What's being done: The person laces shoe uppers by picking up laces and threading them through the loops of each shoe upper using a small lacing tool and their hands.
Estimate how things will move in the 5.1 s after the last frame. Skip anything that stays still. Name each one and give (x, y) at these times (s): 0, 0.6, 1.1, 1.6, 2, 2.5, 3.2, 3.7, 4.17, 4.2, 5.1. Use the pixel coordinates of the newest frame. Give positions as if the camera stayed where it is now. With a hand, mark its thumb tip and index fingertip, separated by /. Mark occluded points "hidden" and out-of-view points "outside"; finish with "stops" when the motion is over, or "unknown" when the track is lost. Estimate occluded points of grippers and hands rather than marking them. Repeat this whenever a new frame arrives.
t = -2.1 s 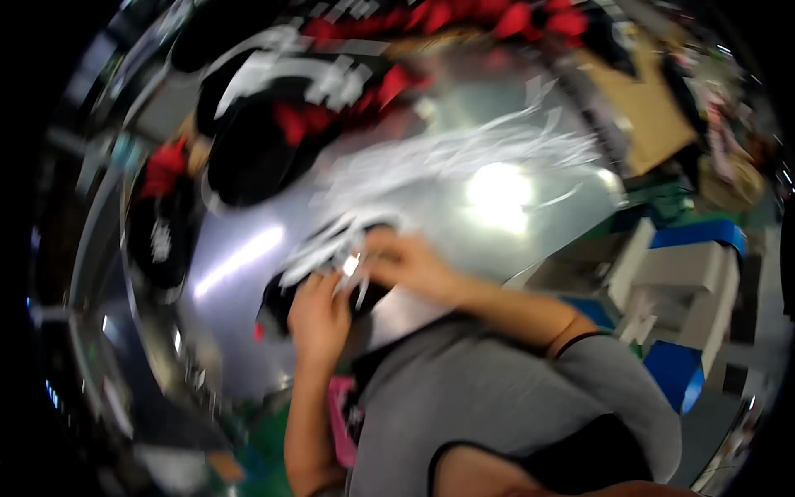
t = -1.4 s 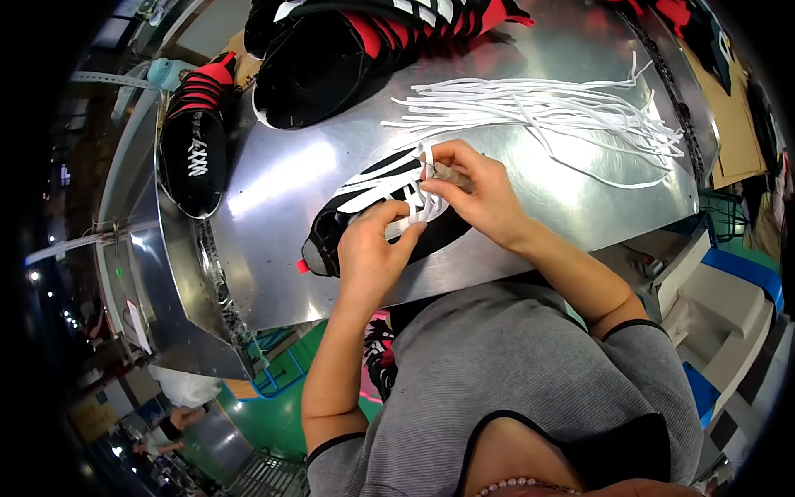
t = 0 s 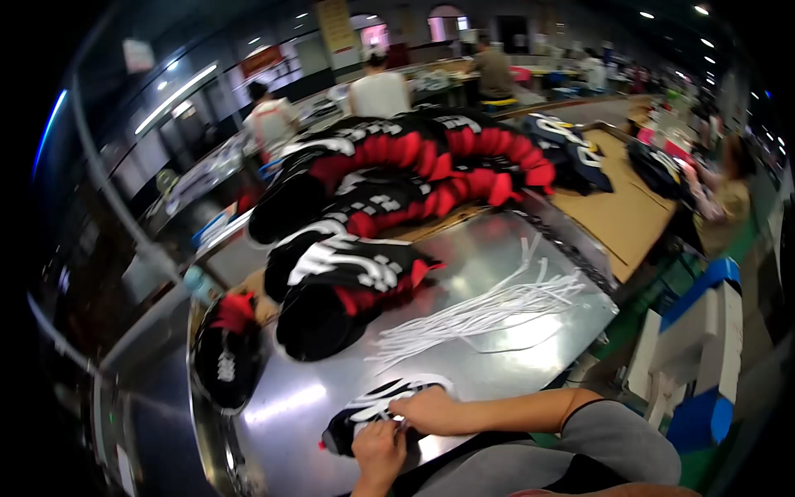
black and white shoe upper: (379, 413) (378, 420) (386, 422) (388, 424) (386, 422) (384, 422) (384, 422) (397, 424) (395, 420) (396, 418) (392, 413)
white shoelace: (393, 408) (396, 412) (403, 411) (401, 414) (404, 414) (403, 411) (402, 413) (402, 436) (409, 413) (412, 414) (390, 408)
small lacing tool: hidden (406, 404) (406, 397) (406, 389) (405, 390) (408, 386) (413, 396) (414, 391) (415, 387) (414, 387) (427, 400)
left hand: (406, 426)/(399, 425) (405, 427)/(399, 420) (411, 433)/(401, 418) (383, 409)/(370, 399) (386, 408)/(375, 403) (392, 415)/(374, 403) (394, 413)/(375, 405) (393, 415)/(384, 405) (393, 418)/(367, 396) (393, 420)/(365, 395) (377, 402)/(369, 392)
right hand: (405, 417)/(401, 408) (403, 416)/(397, 409) (403, 353)/(400, 347) (395, 401)/(391, 400) (394, 401)/(393, 400) (395, 396)/(391, 394) (406, 399)/(409, 395) (384, 413)/(397, 421) (407, 395)/(406, 385) (409, 394)/(406, 385) (401, 444)/(398, 445)

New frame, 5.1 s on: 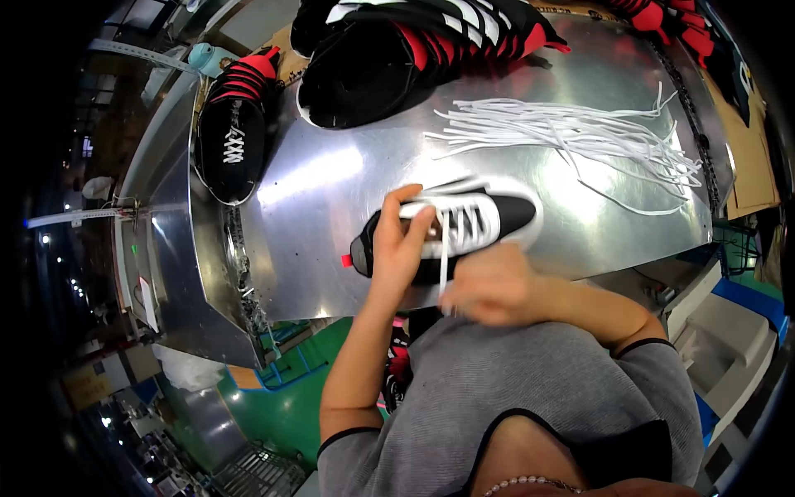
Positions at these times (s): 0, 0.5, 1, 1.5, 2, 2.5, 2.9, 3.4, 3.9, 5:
black and white shoe upper: (445, 230) (442, 215) (440, 218) (443, 219) (447, 230) (451, 225) (448, 219) (228, 214) (238, 151) (238, 151)
white shoelace: (452, 234) (453, 218) (452, 213) (460, 211) (468, 220) (469, 234) (470, 242) (217, 164) (235, 153) (235, 153)
small lacing tool: (500, 227) (506, 242) (477, 237) (475, 251) (515, 193) (522, 198) (529, 202) (472, 136) (472, 113) hidden
left hand: (429, 209)/(419, 190) (434, 254)/(423, 234) (448, 250)/(433, 239) (447, 248)/(434, 235) (457, 256)/(452, 238) (441, 276)/(432, 262) (392, 250)/(360, 220) (241, 197)/(231, 168) (305, 124)/(283, 114) (347, 241)/(336, 228)
right hand: (452, 299)/(449, 303) (484, 249)/(481, 245) (452, 240)/(456, 240) (473, 253)/(480, 248) (495, 196)/(498, 185) (523, 161)/(519, 154) (523, 209)/(488, 201) (462, 144)/(462, 129) (467, 120)/(472, 109) (423, 207)/(420, 208)

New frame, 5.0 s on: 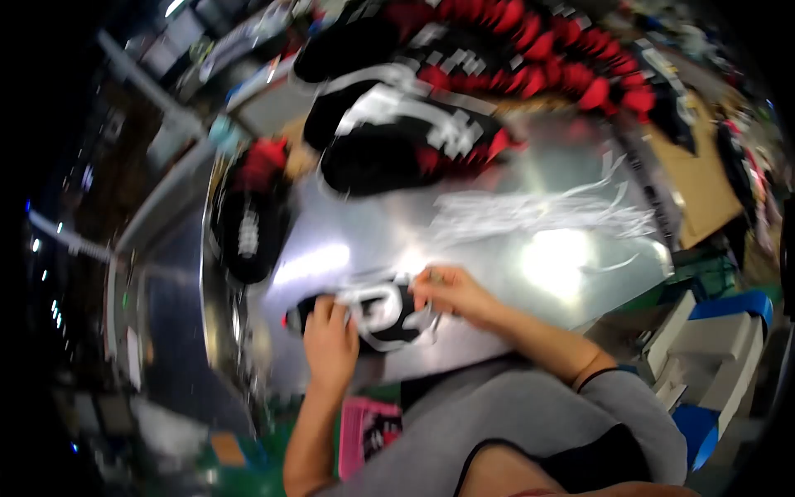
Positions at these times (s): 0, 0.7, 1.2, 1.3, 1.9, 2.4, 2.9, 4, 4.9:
black and white shoe upper: (366, 313) (353, 313) (354, 297) (367, 298) (370, 292) (367, 301) (363, 316) (305, 262) (411, 309)
white shoelace: (422, 304) (410, 307) (412, 275) (394, 283) (401, 293) (419, 311) (416, 318) (380, 304) (441, 287)
small lacing tool: hidden hidden hidden (417, 282) (421, 293) (424, 288) (437, 288) (452, 328) (439, 255)
left hand: (353, 316)/(345, 305) (357, 284)/(379, 299) (356, 291)/(382, 287) (379, 301)/(397, 287) (388, 288)/(388, 276) (400, 297)/(401, 287) (389, 313)/(396, 304) (323, 300)/(312, 291) (431, 303)/(421, 300)
right hand: (415, 287)/(413, 288) (409, 287)/(412, 294) (419, 295)/(419, 296) (401, 290)/(399, 293) (404, 300)/(408, 298) (422, 292)/(422, 285) (442, 293)/(439, 276) (444, 340)/(446, 334) (421, 265)/(421, 264)

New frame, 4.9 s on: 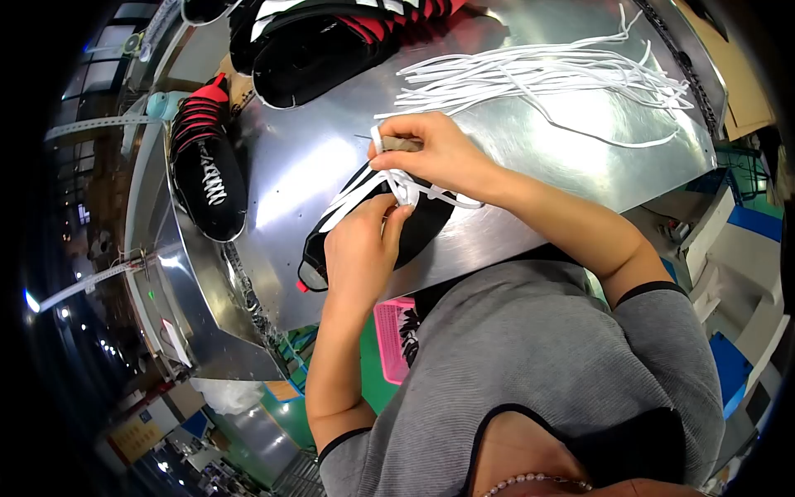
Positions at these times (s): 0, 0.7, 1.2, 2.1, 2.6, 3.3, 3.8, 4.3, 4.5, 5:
black and white shoe upper: (379, 221) (382, 207) (383, 221) (370, 225) (369, 222) (372, 213) (349, 221) (380, 218) stops
white shoelace: (410, 186) (415, 173) (407, 188) (422, 246) (423, 255) (342, 254) (421, 217) (432, 219) (438, 225) (437, 231)
small lacing tool: (397, 144) (429, 199) (435, 185) (448, 158) (451, 163) (452, 148) (421, 180) (431, 188) (430, 195) (436, 198)
left hand: (404, 209)/(393, 205) (404, 197)/(394, 203) (409, 216)/(410, 196) (372, 209)/(374, 203) (366, 218)/(361, 217) (295, 297)/(295, 295) (370, 189)/(365, 184) (393, 180)/(410, 216) (402, 194)/(408, 215) (404, 206)/(407, 212)
right hand: (373, 165)/(376, 161) (439, 201)/(443, 195) (431, 211)/(434, 196) (417, 179)/(431, 159) (417, 181)/(432, 162) (429, 167)/(448, 142) (394, 203)/(393, 191) (414, 199)/(417, 171) (418, 205)/(419, 171) (436, 199)/(442, 195)

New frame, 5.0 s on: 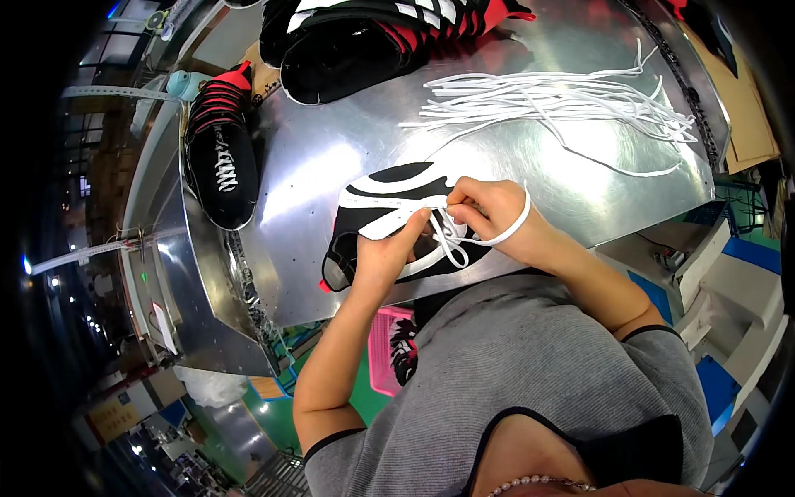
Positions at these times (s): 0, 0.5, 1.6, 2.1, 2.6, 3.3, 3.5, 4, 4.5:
black and white shoe upper: (400, 226) (405, 224) (427, 216) (421, 210) (419, 200) (426, 206) (426, 213) (415, 231) (415, 231)
white shoelace: (452, 239) (454, 237) (409, 210) (452, 215) (447, 211) (453, 217) (459, 246) (452, 229) (452, 238)
small lacing tool: (455, 207) hidden hidden (488, 212) (467, 226) (457, 212) (443, 224) (444, 180) (459, 205)
left hand: (424, 211)/(424, 218) (420, 214)/(434, 224) (357, 273)/(350, 243) (434, 247)/(423, 242) (433, 227)/(417, 218) (444, 239)/(439, 235) (439, 253)/(441, 250) (447, 248)/(414, 219) (426, 223)/(400, 209)
right hand: (455, 208)/(460, 205) (435, 207)/(437, 188) (439, 167)/(443, 157) (477, 224)/(472, 196) (462, 231)/(467, 214) (460, 223)/(452, 208) (445, 230)/(438, 218) (422, 197)/(415, 184) (449, 210)/(452, 199)

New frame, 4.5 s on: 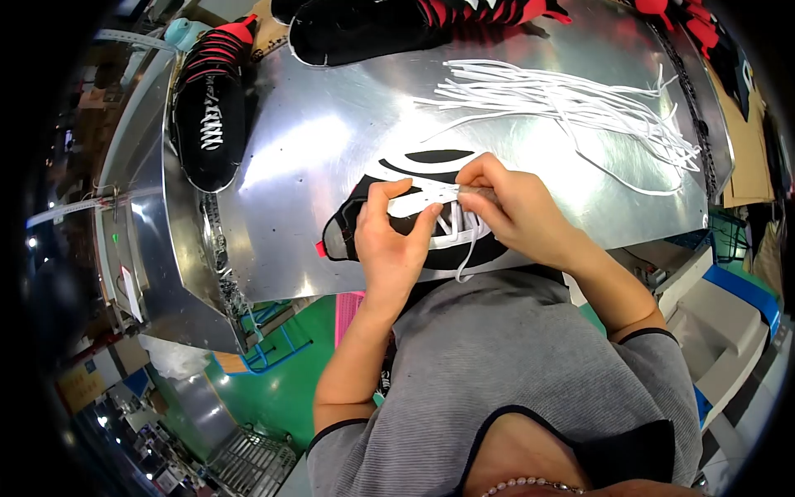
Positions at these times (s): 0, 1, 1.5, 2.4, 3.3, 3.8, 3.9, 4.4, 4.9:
black and white shoe upper: (420, 214) (418, 197) (433, 191) (429, 191) (439, 180) (440, 161) (451, 154) (413, 180) (407, 182)
white shoelace: (462, 226) (454, 209) (461, 197) (451, 204) (475, 188) (474, 189) (472, 183) (462, 172) (446, 161)
small lacing tool: (475, 193) (462, 179) hidden hidden (518, 206) (506, 203) (505, 202) (504, 182) (483, 163)
left hand: (431, 206)/(406, 187) (417, 204)/(404, 174) (421, 186)/(413, 164) (415, 177)/(398, 153) (459, 206)/(452, 189) (467, 216)/(460, 198) (474, 209)/(468, 196) (437, 199)/(427, 187) (444, 197)/(428, 185)
right hand: (464, 196)/(467, 185) (457, 190)/(461, 174) (471, 187)/(469, 183) (451, 199)/(452, 195) (495, 209)/(496, 215) (481, 209)/(482, 204) (478, 206)/(482, 204) (479, 190)/(479, 184) (461, 162)/(467, 149)

